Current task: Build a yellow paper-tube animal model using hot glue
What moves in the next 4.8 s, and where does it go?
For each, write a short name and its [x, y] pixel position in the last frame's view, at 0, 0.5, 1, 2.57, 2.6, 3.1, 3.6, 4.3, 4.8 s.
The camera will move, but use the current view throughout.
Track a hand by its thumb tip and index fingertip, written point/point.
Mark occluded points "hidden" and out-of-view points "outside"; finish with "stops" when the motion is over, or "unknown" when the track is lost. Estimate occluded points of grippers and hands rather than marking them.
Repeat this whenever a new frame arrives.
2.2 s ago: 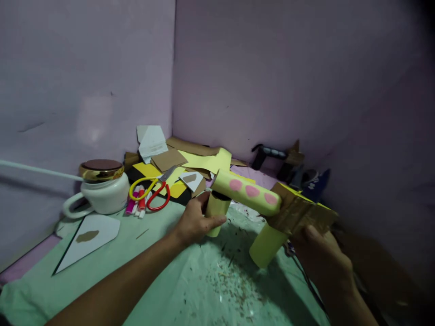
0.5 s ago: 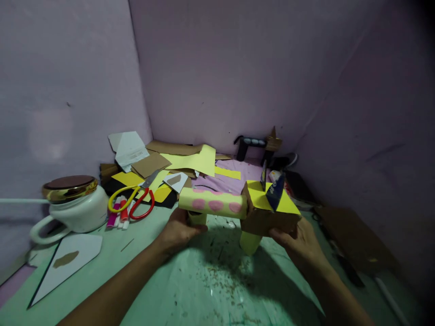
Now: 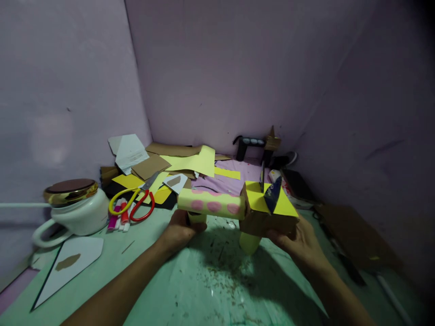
yellow animal model with cardboard head and pink spots: [235, 208] [236, 209] [261, 186] [219, 217] [218, 217] [216, 206] [216, 205] [216, 211] [218, 214]
yellow paper tube leg: [197, 218] [197, 219] [203, 184] [197, 242] [197, 242] [197, 242] [204, 258] [293, 171] [261, 169]
left hand: [208, 226]/[203, 207] [205, 230]/[205, 215] [205, 193]/[194, 171] [213, 215]/[221, 193] [212, 216]/[220, 193] [209, 205]/[213, 194] [212, 204]/[210, 192] [214, 205]/[216, 186] [215, 206]/[219, 194]
right hand: [265, 231]/[264, 204] [264, 231]/[263, 203] [290, 205]/[275, 199] [238, 234]/[221, 251] [236, 236]/[221, 252] unknown

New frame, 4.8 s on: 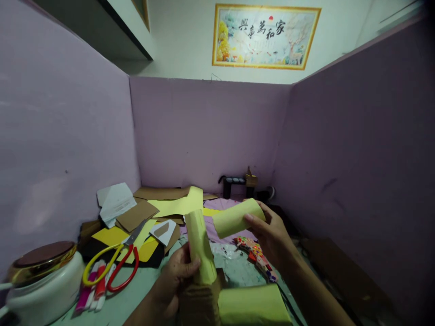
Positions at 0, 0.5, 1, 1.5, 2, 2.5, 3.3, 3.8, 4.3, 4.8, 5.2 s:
yellow animal model with cardboard head and pink spots: [207, 269] [210, 277] [211, 280] [211, 281] [212, 283] [212, 284] [216, 290] stops
yellow paper tube leg: [238, 217] [246, 223] [239, 222] [241, 227] [239, 228] [239, 228] [239, 230] [239, 233] [239, 233] [238, 232] [236, 224]
left hand: [203, 259]/[207, 244] [208, 265]/[211, 251] [209, 266]/[211, 248] [209, 269]/[212, 248] [209, 271]/[213, 250] [210, 270]/[213, 249] [215, 279]/[218, 251] [219, 281]/[221, 249] [219, 280]/[222, 247] [217, 281]/[221, 253] [219, 272]/[220, 249]
right hand: [244, 214]/[244, 203] [248, 216]/[251, 203] [243, 237]/[246, 207] [243, 237]/[247, 211] [240, 243]/[246, 214] [238, 241]/[245, 213] [237, 242]/[244, 215] [237, 243]/[242, 222] [235, 242]/[242, 220] [235, 240]/[241, 220] [229, 235]/[236, 210]

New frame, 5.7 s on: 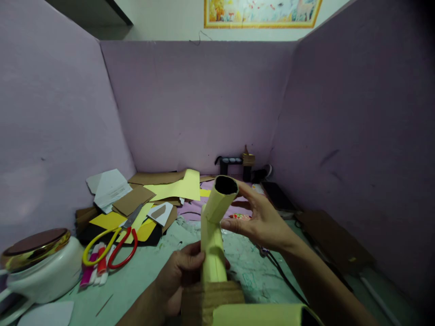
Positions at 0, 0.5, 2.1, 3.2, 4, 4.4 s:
yellow animal model with cardboard head and pink spots: [214, 272] [208, 263] [195, 249] [201, 257] [203, 260] [204, 261]
yellow paper tube leg: [220, 200] [207, 195] [192, 190] [198, 192] stops
colorful patterned hot glue gun: [241, 218] [241, 218] [261, 208] [253, 221] [251, 218] [257, 216]
left hand: [209, 253]/[221, 246] [203, 249]/[213, 244] [194, 236]/[212, 233] [198, 239]/[214, 239] [199, 241]/[217, 238] [200, 240]/[221, 237]
right hand: [219, 224]/[220, 182] [219, 239]/[205, 214] [252, 230]/[255, 225] [244, 247]/[233, 237] [240, 239]/[235, 234] [244, 239]/[239, 232]

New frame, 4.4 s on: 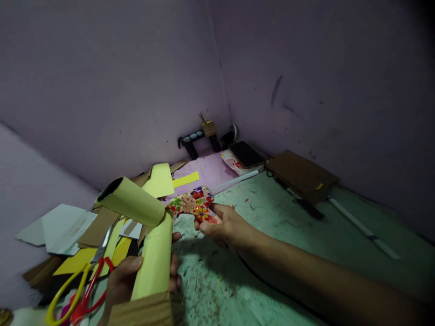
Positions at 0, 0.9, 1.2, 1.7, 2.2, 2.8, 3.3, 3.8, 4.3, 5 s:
yellow animal model with cardboard head and pink spots: [153, 280] [153, 280] [152, 281] [161, 281] [156, 282] [139, 300] [141, 273] [136, 310] [164, 276] [173, 272]
yellow paper tube leg: [132, 202] [131, 202] [129, 202] [138, 203] [131, 205] [111, 220] [110, 232] [111, 227] [137, 204] [144, 192]
colorful patterned hot glue gun: [195, 202] [210, 192] [222, 195] [225, 199] stops
left hand: [142, 258]/[177, 236] [139, 258]/[179, 237] [139, 259]/[179, 236] [152, 260]/[171, 237] [71, 225]/[54, 195] [121, 208]/[111, 196] [117, 217]/[109, 213] [124, 213]/[115, 204] [50, 216]/[73, 190] [101, 230]/[123, 213]
right hand: [198, 229]/[197, 220] [213, 202]/[213, 204] [224, 201]/[231, 205] [141, 253]/[153, 252] [143, 251]/[137, 244] [134, 263]/[145, 238] [126, 284]/[145, 245] [128, 277]/[143, 246] [138, 255]/[146, 254] [143, 242]/[159, 252]

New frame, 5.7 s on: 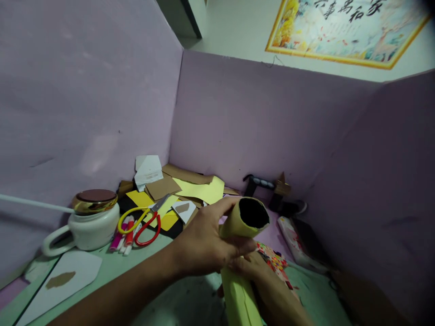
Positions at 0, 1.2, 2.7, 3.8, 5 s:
yellow animal model with cardboard head and pink spots: [241, 303] [285, 310] [328, 307] [263, 272] [218, 230]
yellow paper tube leg: [243, 222] [238, 213] [228, 228] [280, 206] [292, 248]
left hand: [258, 248]/[257, 212] [243, 211]/[229, 195] [236, 229]/[225, 216] [241, 221]/[232, 215] [237, 224]/[246, 202]
right hand: [227, 259]/[223, 258] [270, 231]/[271, 201] [270, 245]/[277, 217] [261, 236]/[253, 225] [304, 223]/[294, 220]

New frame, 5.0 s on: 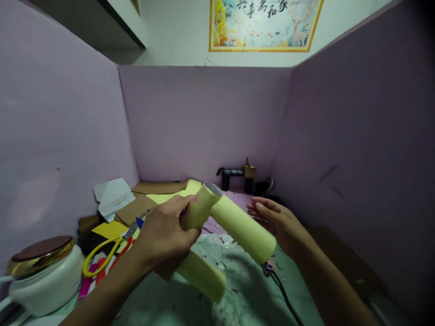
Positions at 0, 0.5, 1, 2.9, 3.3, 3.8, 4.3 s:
yellow animal model with cardboard head and pink spots: [178, 237] [193, 225] [204, 225] [204, 232] [205, 237] stops
yellow paper tube leg: [243, 229] [245, 256] [245, 271] [245, 262] stops
left hand: [195, 225]/[203, 201] [211, 233]/[223, 215] [219, 246]/[233, 225] [191, 266]/[184, 257] [189, 271]/[181, 270] [190, 277]/[184, 267] [191, 278]/[187, 266]
right hand: [253, 203]/[250, 201] [237, 257]/[234, 226] [231, 271]/[232, 238] [236, 273]/[238, 260] [237, 272]/[239, 261] [238, 273]/[238, 263] [236, 276]/[237, 254]

